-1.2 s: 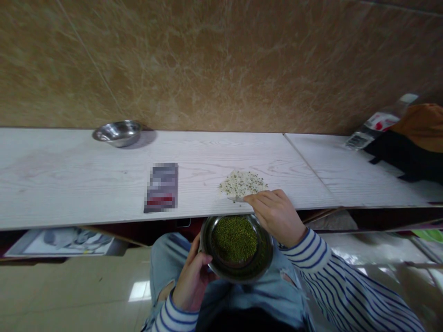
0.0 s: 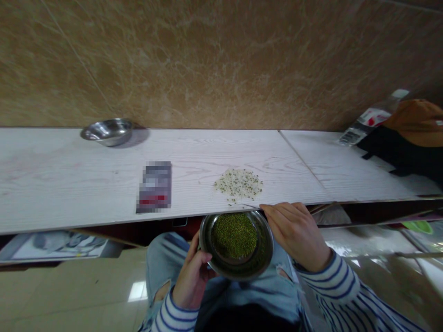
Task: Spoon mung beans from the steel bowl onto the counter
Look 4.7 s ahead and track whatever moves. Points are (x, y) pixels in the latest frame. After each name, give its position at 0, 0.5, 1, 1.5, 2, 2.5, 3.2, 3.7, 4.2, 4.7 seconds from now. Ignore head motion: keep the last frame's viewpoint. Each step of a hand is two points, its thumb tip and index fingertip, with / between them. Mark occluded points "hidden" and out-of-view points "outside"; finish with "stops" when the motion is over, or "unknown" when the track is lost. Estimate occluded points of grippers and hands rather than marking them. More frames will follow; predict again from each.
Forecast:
clear plastic scraper: (252, 207) (246, 206) (235, 212) (240, 203) (246, 200) (221, 192) (222, 185) (231, 180) (234, 176) (233, 173)
right hand: (268, 216)/(260, 209) (259, 214)/(251, 206) (250, 219)/(240, 211) (255, 210)/(246, 201) (257, 207)/(252, 198) (228, 203)/(223, 191) (231, 191)/(226, 182) (240, 183)/(237, 175) (244, 176)/(240, 170) (243, 175)/(238, 170)

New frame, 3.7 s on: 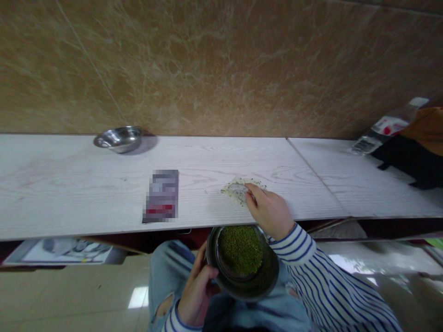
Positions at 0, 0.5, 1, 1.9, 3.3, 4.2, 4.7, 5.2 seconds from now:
clear plastic scraper: (238, 191) (241, 186) (240, 183) (232, 204) (246, 216) (256, 216) (257, 218) (249, 218)
right hand: (248, 194)/(244, 185) (252, 187)/(248, 180) (251, 186)/(245, 181) (248, 209)/(239, 204) (261, 224)/(254, 216) (272, 224)/(264, 216) (271, 226)/(264, 219) (263, 226)/(255, 218)

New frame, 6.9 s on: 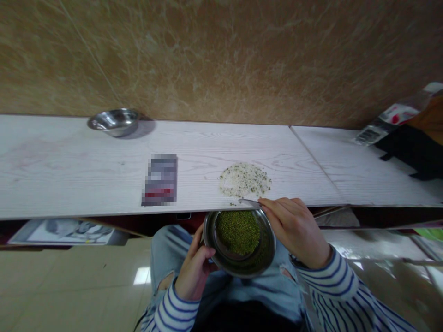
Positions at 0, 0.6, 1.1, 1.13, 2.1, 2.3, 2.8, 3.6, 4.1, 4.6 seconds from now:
clear plastic scraper: (252, 203) (247, 206) (244, 206) (243, 206) (247, 204) (248, 201) (255, 199) (280, 186) (281, 172) (268, 171)
right hand: (266, 210)/(258, 202) (263, 213)/(254, 206) (261, 213)/(251, 206) (261, 213)/(251, 205) (261, 212)/(254, 204) (262, 210)/(255, 200) (267, 205)/(263, 196) (290, 192)/(290, 188) (290, 174)/(290, 171) (275, 171)/(274, 170)

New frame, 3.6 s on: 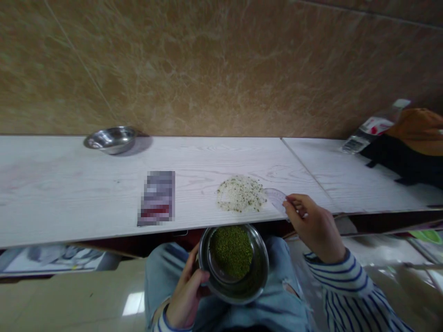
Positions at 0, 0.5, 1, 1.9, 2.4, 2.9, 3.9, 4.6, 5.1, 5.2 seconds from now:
clear plastic scraper: (276, 198) (276, 183) (264, 183) (242, 186) (238, 194) (245, 174) (234, 195) (237, 202) (239, 201) (241, 199)
right hand: (286, 204)/(286, 200) (284, 185)/(284, 182) (270, 183)/(269, 182) (251, 187)/(248, 184) (248, 192)/(244, 189) (255, 174)/(252, 172) (245, 193)/(242, 192) (248, 202)/(244, 201) (251, 203)/(246, 200) (254, 202)/(249, 200)

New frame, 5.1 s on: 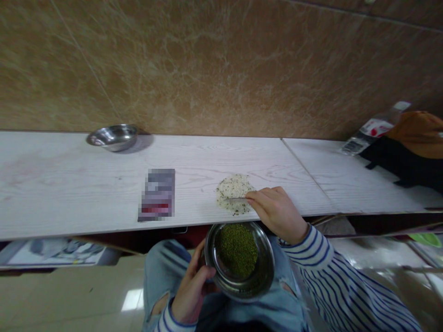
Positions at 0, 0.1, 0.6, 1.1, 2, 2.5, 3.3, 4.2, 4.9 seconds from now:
clear plastic scraper: (237, 199) (239, 198) (239, 215) (237, 207) (245, 188) (243, 200) (256, 203) (264, 211) (263, 215)
right hand: (249, 201)/(244, 198) (252, 200)/(248, 198) (252, 214)/(247, 212) (249, 208)/(244, 205) (257, 191)/(253, 188) (257, 203)/(253, 201) (269, 209)/(264, 206) (279, 218)/(273, 215) (278, 222)/(273, 219)

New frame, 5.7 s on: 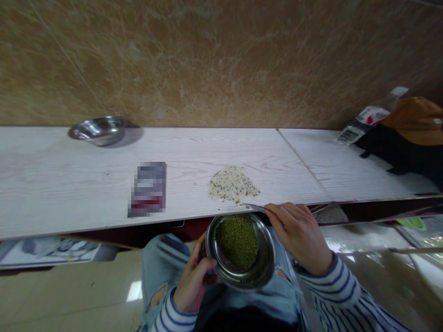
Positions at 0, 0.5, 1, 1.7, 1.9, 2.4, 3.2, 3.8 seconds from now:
steel bowl of mung beans: (240, 250) (239, 249) (236, 248) (222, 249) (219, 252) (218, 258) (217, 256) (224, 261)
clear plastic scraper: (255, 207) (251, 208) (248, 209) (231, 213) (240, 212) (253, 213) (260, 213) (263, 212)
left hand: (215, 258)/(208, 233) (214, 259)/(207, 233) (211, 256)/(204, 231) (197, 262)/(190, 234) (193, 271)/(186, 240) (196, 279)/(190, 247) (194, 278)/(188, 248) (196, 271)/(192, 247)
right hand: (269, 214)/(264, 211) (265, 215)/(260, 211) (262, 215)/(256, 212) (245, 218)/(240, 214) (255, 218)/(251, 213) (267, 222)/(263, 214) (274, 222)/(271, 214) (276, 221)/(274, 212)

